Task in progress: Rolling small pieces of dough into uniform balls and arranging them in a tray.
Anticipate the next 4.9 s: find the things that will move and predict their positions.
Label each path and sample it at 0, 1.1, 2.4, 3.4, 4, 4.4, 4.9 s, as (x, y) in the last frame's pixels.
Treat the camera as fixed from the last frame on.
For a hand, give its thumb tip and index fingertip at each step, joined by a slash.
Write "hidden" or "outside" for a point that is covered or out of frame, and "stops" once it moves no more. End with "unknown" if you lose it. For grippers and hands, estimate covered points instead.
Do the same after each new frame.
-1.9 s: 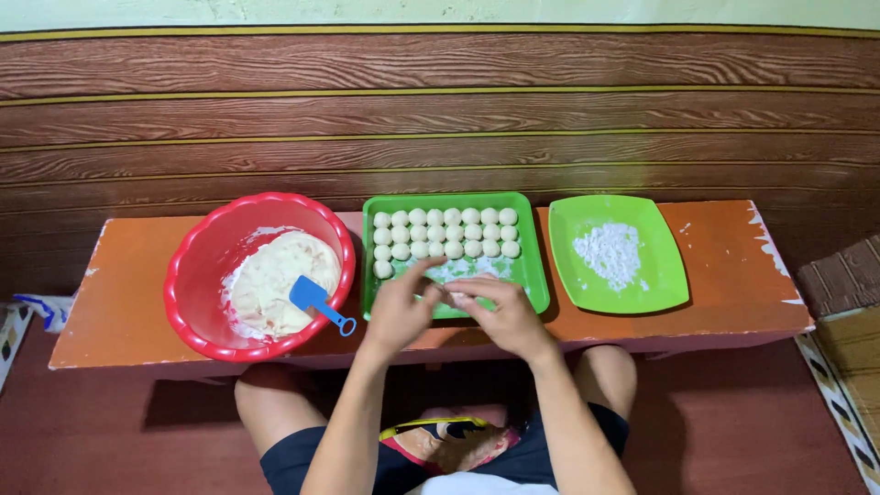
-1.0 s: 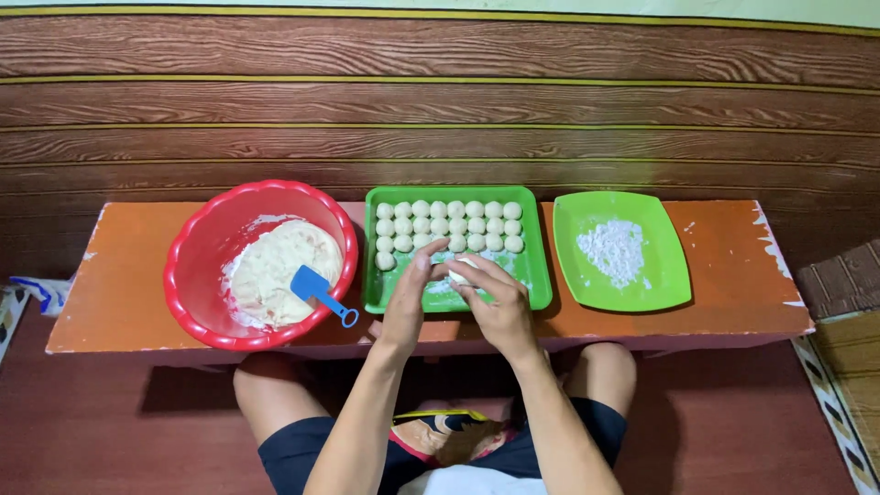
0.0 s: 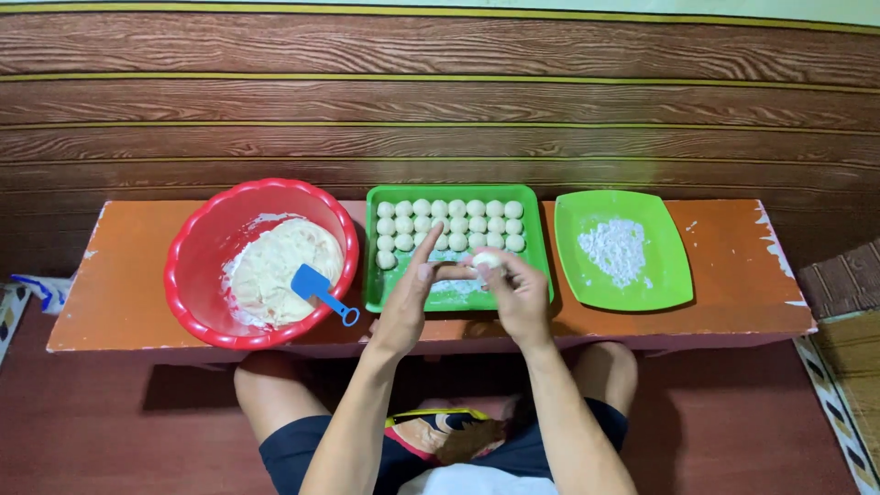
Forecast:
small white dough ball: (485, 261) (463, 282) (475, 286) (489, 288) (477, 294) (467, 294) (474, 277)
left hand: (434, 268)/(446, 226) (433, 280)/(446, 224) (474, 284)/(490, 280) (488, 293)/(491, 268) (467, 299)/(479, 262) (455, 278)/(470, 261) (479, 290)/(466, 258)
right hand: (471, 274)/(463, 257) (466, 282)/(460, 266) (512, 277)/(474, 251) (505, 288)/(509, 241) (479, 282)/(461, 264) (499, 289)/(458, 274) (484, 280)/(477, 262)

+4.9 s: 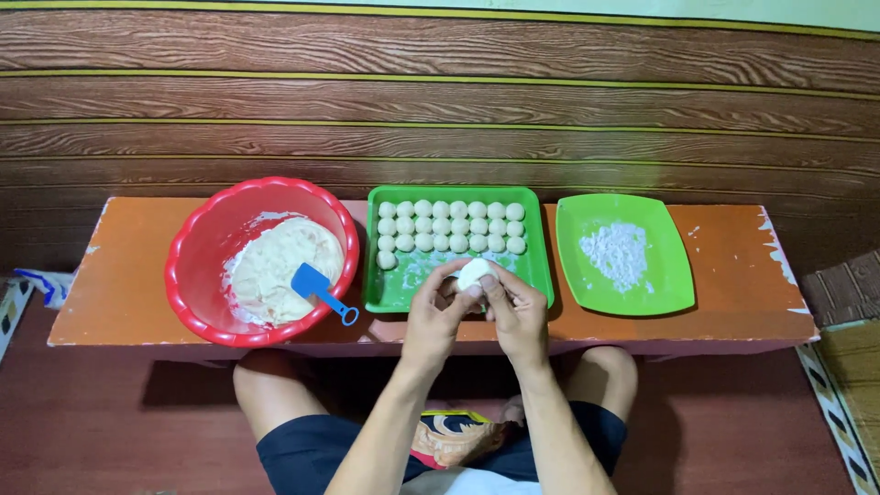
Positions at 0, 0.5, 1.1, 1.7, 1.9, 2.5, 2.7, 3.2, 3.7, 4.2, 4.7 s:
small white dough ball: (474, 276) (473, 290) (484, 289) (469, 283) (477, 284) (480, 273) (480, 275) (489, 284) (489, 282) (514, 284) (560, 272)
left hand: (479, 290)/(467, 258) (467, 290)/(477, 267) (481, 293)/(485, 278) (469, 282)/(482, 279) (474, 290)/(483, 269) (469, 288)/(466, 262) (469, 285)/(466, 264) (480, 291)/(476, 278) (491, 295)/(485, 285) (526, 294)/(512, 246) (570, 276)/(568, 262)
right hand: (484, 280)/(477, 262) (480, 282)/(463, 269) (490, 279)/(474, 253) (485, 285)/(472, 258) (488, 279)/(474, 257) (484, 283)/(485, 251) (483, 287)/(500, 254) (508, 286)/(505, 274) (499, 291)/(495, 269) (533, 279)/(525, 275) (620, 280)/(622, 266)

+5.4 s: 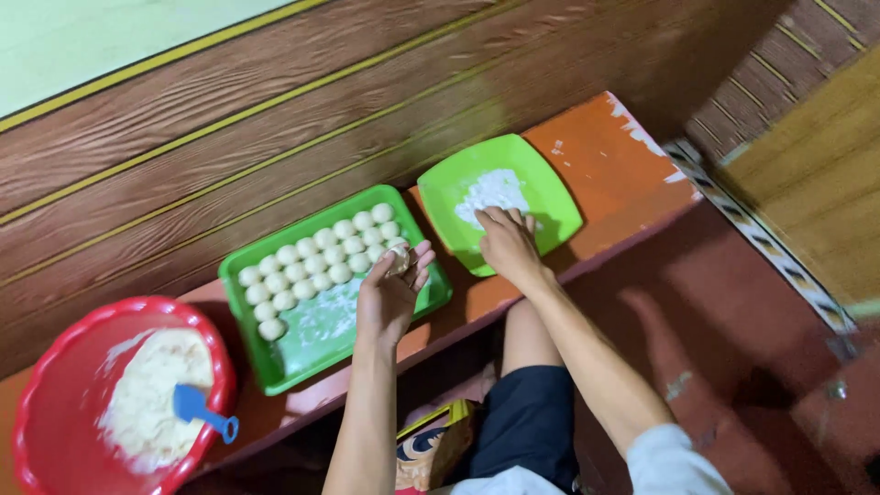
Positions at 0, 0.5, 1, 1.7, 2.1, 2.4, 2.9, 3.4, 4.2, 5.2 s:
small white dough ball: (397, 258) (290, 295) (270, 313) (282, 361) (282, 350) (290, 351) (289, 354) hidden hidden hidden
left hand: (395, 253)/(406, 248) (277, 292)/(290, 274) (257, 308)/(269, 292) (201, 350)/(240, 282) (194, 350)/(250, 279) (214, 340)/(282, 276) (227, 320)/(270, 276) (214, 376)/(231, 307) (188, 385)/(225, 294) (213, 441)/(218, 363)
right hand: (484, 242)/(472, 219) (333, 347)/(298, 348) (323, 361)/(285, 365) (294, 352)/(279, 327) (287, 374)/(266, 351) (290, 369)/(261, 361) (294, 362)/(280, 343) (224, 354)/(213, 329) (211, 421)/(181, 369) (252, 440)/(199, 371)

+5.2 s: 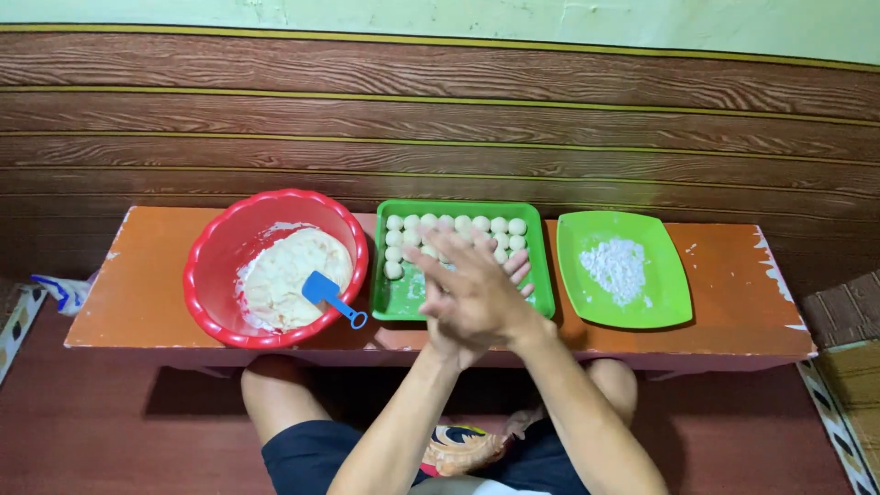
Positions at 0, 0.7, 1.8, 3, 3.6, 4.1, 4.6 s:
left hand: (385, 312)/(409, 260) (392, 254)/(469, 231) (428, 344)/(426, 290) (414, 322)/(426, 255) (420, 261)/(476, 226) (429, 264)/(468, 233) (429, 248)/(481, 223)
right hand: (418, 325)/(406, 256) (520, 269)/(482, 227) (421, 353)/(422, 282) (408, 361)/(401, 286) (398, 342)/(396, 261) (391, 353)/(383, 270) (394, 372)/(383, 284)

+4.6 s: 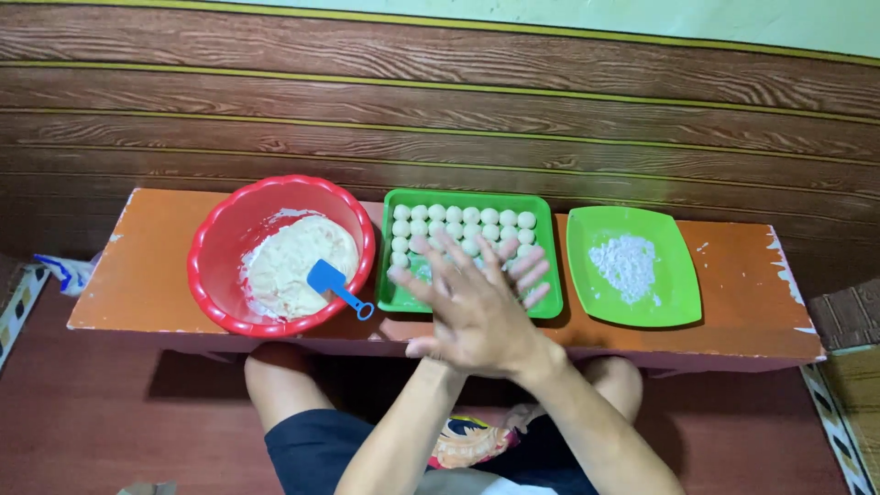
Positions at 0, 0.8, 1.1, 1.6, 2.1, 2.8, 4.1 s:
left hand: (441, 234)/(495, 210) (421, 274)/(484, 235) (434, 253)/(499, 230) (398, 244)/(485, 225) (392, 249)/(474, 226) (398, 252)/(480, 232) (361, 272)/(433, 227)
right hand: (403, 360)/(393, 271) (402, 335)/(409, 251) (416, 336)/(421, 253) (445, 345)/(440, 283) (438, 340)/(434, 295) (442, 340)/(443, 331) (433, 330)/(440, 291)

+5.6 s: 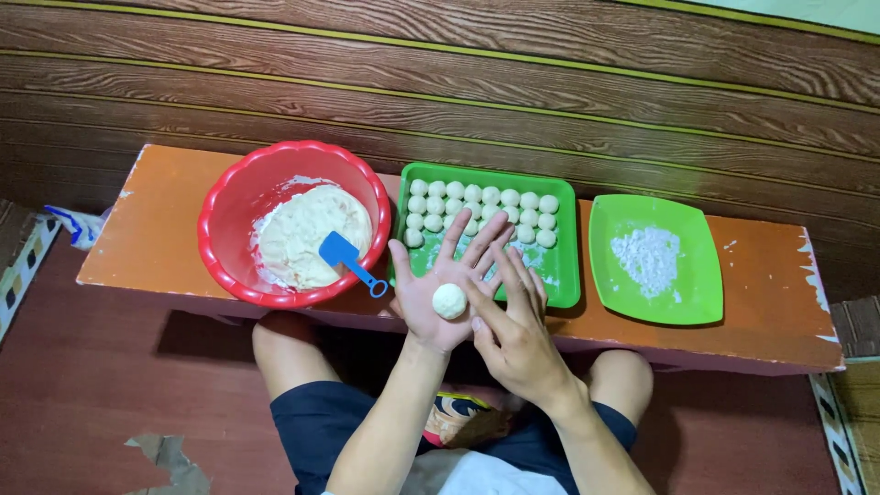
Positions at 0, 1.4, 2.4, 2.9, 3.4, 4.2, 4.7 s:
small white dough ball: (448, 301) (460, 313) (463, 313) (460, 314) (457, 308) (451, 316) (452, 316)
left hand: (383, 239)/(468, 205) (408, 239)/(497, 221) (423, 239)/(505, 235) (422, 239)/(501, 230) (417, 239)/(495, 233) (389, 256)/(470, 225) (393, 255)/(477, 226)
right hand: (477, 317)/(459, 283) (488, 332)/(466, 288) (446, 344)/(448, 293) (443, 348)/(438, 302) (439, 348)/(444, 321) (439, 346)/(455, 292) (447, 345)/(455, 293)

